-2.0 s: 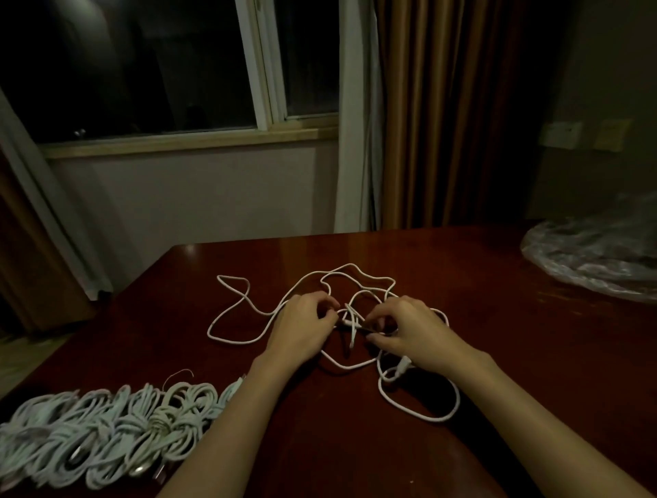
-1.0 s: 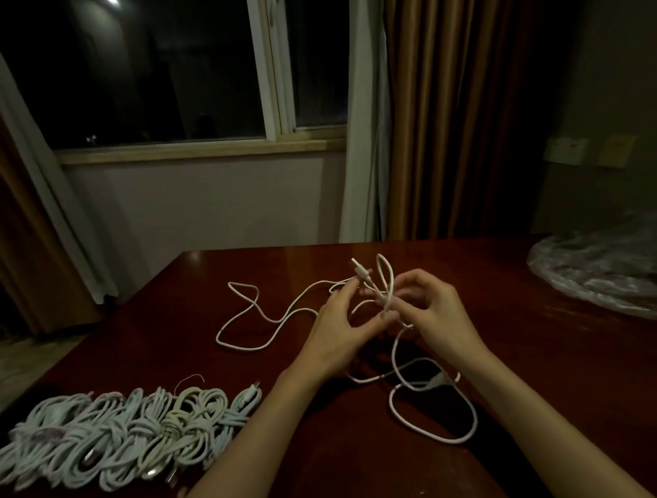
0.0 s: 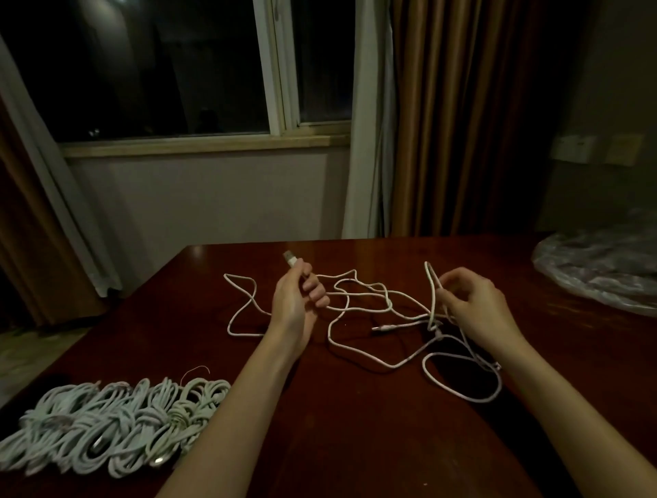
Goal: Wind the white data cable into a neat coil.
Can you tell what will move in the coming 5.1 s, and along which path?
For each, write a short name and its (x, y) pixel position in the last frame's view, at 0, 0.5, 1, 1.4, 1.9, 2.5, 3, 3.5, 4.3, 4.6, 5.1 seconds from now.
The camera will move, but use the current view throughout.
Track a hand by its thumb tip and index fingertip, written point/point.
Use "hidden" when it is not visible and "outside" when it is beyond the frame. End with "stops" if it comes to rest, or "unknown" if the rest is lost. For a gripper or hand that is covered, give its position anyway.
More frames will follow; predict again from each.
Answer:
white data cable: (334, 295) (344, 293) (350, 306) (337, 280) (328, 275) (337, 272) (336, 279) (316, 266) (325, 300) (332, 281) (346, 285)
white USB cable: (436, 344) (447, 350) (473, 335) stops
left hand: (303, 259)/(308, 274) (331, 281)/(356, 286) (363, 305)/(361, 304) (309, 265)/(319, 269) (277, 250)/(288, 249) (328, 271)/(318, 251) (362, 264)/(368, 263) (255, 242)/(268, 240) (293, 247)/(311, 239) (295, 256)/(300, 230) (361, 273)/(395, 291)
right hand: (436, 287)/(433, 282) (447, 306)/(423, 323) (383, 308)/(384, 316) (410, 296)/(410, 294) (422, 290)/(413, 287) (427, 288)/(424, 263) (397, 298)/(391, 293) (427, 280)/(423, 286) (350, 331)/(347, 328) (382, 296)/(375, 304) (365, 277)/(360, 275)

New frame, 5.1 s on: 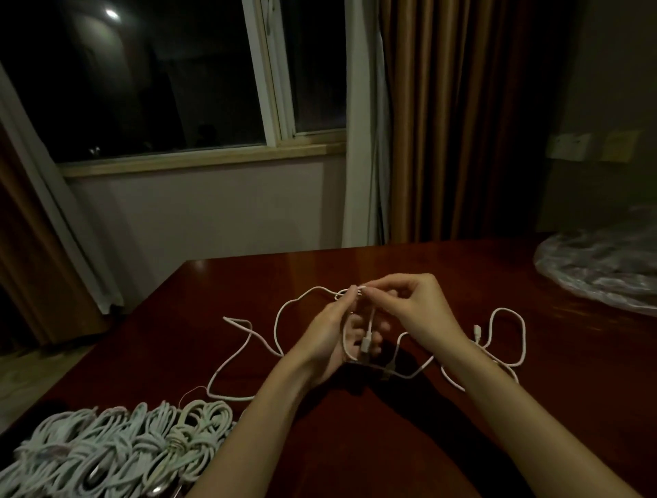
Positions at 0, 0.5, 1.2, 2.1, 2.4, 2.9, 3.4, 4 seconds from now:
white data cable: (344, 298) (318, 314) (333, 326) (352, 328) (336, 323) (335, 315) (313, 325) (347, 340)
left hand: (358, 285)/(394, 302) (316, 270)/(334, 293) (333, 275)/(343, 305) (373, 294)/(388, 327) (336, 271)/(336, 308) (347, 283)/(368, 306) (301, 272)/(316, 300) (360, 290)/(372, 330)
right hand: (363, 289)/(357, 288) (344, 321)/(327, 329) (363, 327)/(372, 340) (380, 307)/(380, 307) (388, 288)/(382, 300) (346, 319)/(334, 312) (324, 349)/(319, 364) (359, 341)/(361, 330)

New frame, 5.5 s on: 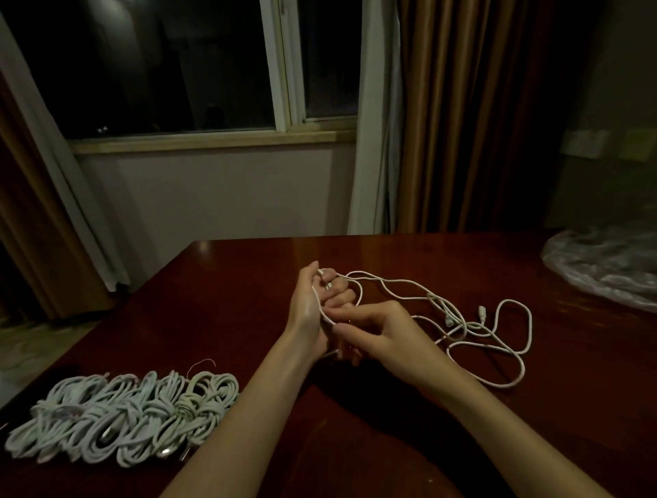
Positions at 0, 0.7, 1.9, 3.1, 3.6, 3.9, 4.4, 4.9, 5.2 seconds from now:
white data cable: (324, 308) (339, 310) (351, 289) (345, 318) (358, 308) (337, 301) (342, 283) (303, 301) (313, 301)
left hand: (321, 261)/(326, 282) (342, 263)/(340, 293) (371, 266)/(386, 299) (360, 267)/(352, 302) (389, 286)/(396, 315) (359, 261)/(346, 296) (368, 258)/(378, 285) (302, 261)/(304, 281) (322, 256)/(321, 289)
right hand: (335, 327)/(319, 312) (366, 310)/(375, 310) (365, 289)/(350, 285) (357, 330)/(361, 329) (381, 291)/(380, 288) (389, 274)/(381, 281) (356, 293)/(337, 279) (322, 339)/(314, 343) (337, 328)/(353, 340)

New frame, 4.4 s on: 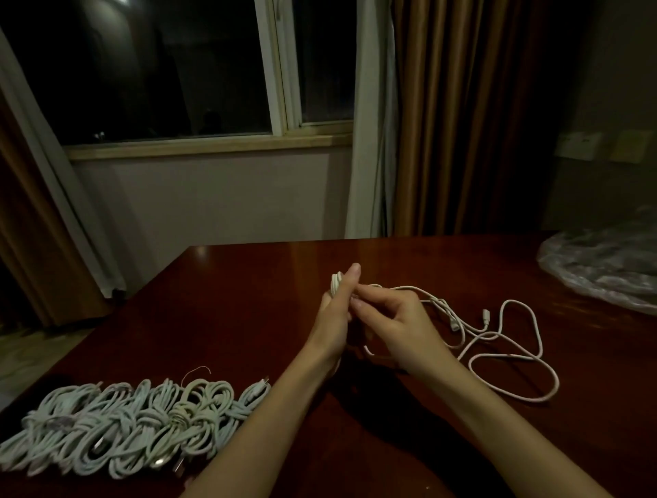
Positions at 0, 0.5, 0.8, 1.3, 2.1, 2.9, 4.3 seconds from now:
white data cable: (338, 287) (298, 307) (309, 306) (346, 328) (318, 302) (341, 292) (367, 309)
left hand: (363, 263)/(374, 289) (298, 266)/(300, 286) (318, 261)/(317, 294) (373, 291)/(372, 325) (345, 266)/(331, 300) (371, 265)/(384, 302) (379, 284)/(386, 275)
right hand: (351, 298)/(332, 284) (317, 345)/(310, 348) (333, 334)/(349, 345) (349, 342)/(357, 342) (377, 284)/(376, 305) (352, 294)/(332, 289) (369, 314)/(374, 307)

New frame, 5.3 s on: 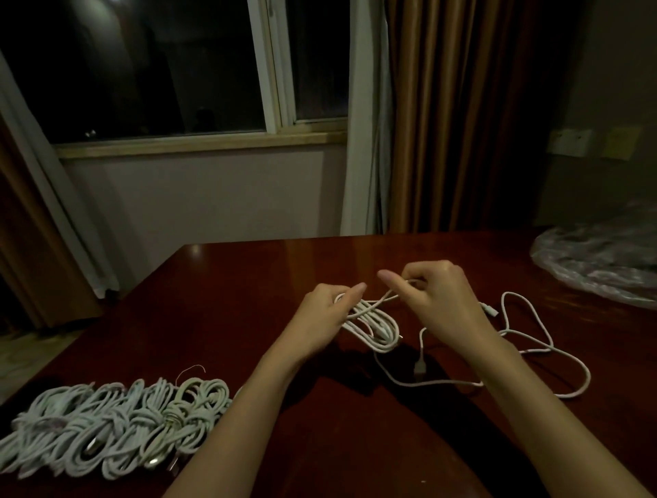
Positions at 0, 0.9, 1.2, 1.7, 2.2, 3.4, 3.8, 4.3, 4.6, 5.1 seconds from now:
white data cable: (370, 321) (372, 312) (365, 291) (341, 304) (375, 310) (379, 314) (347, 287) (345, 311) (366, 321) (365, 310)
left hand: (365, 283)/(348, 319) (367, 273)/(355, 308) (345, 255)/(355, 290) (336, 271)/(331, 303) (362, 270)/(360, 305) (369, 272)/(375, 307) (323, 257)/(334, 291) (344, 280)/(337, 308) (360, 291)/(356, 315) (355, 292)/(361, 279)
right hand: (379, 270)/(401, 302) (365, 273)/(373, 300) (362, 287)/(348, 301) (332, 308)/(339, 333) (368, 283)/(390, 311) (361, 278)/(364, 308) (345, 297)/(335, 330) (345, 311)/(349, 327) (371, 281)/(362, 287) (383, 268)/(371, 260)

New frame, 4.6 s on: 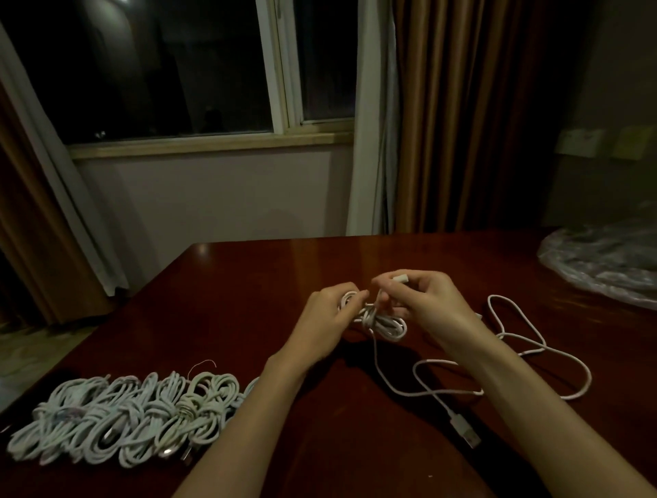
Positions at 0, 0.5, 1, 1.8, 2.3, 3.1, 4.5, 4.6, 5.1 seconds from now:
white data cable: (374, 318) (372, 308) (372, 295) (386, 310) (369, 297) (372, 287) (258, 406) (264, 396) (264, 396)
white USB cable: (503, 337) (503, 337) (503, 337) (503, 337) (503, 337) (503, 337) (503, 337) (503, 337) (469, 353)
left hand: (367, 290)/(364, 312) (362, 291)/(368, 278) (367, 277)/(363, 262) (381, 289)/(388, 275) (375, 290)/(364, 265) (365, 289)/(364, 277) (271, 358)/(275, 355) (314, 346)/(316, 344) (425, 366)/(411, 365)
right hand: (379, 279)/(369, 285) (390, 267)/(379, 259) (389, 270)/(380, 262) (380, 288)/(390, 283) (374, 286)/(374, 275) (377, 290)/(378, 277) (282, 389)/(286, 365) (328, 356)/(321, 337) (433, 334)/(418, 333)

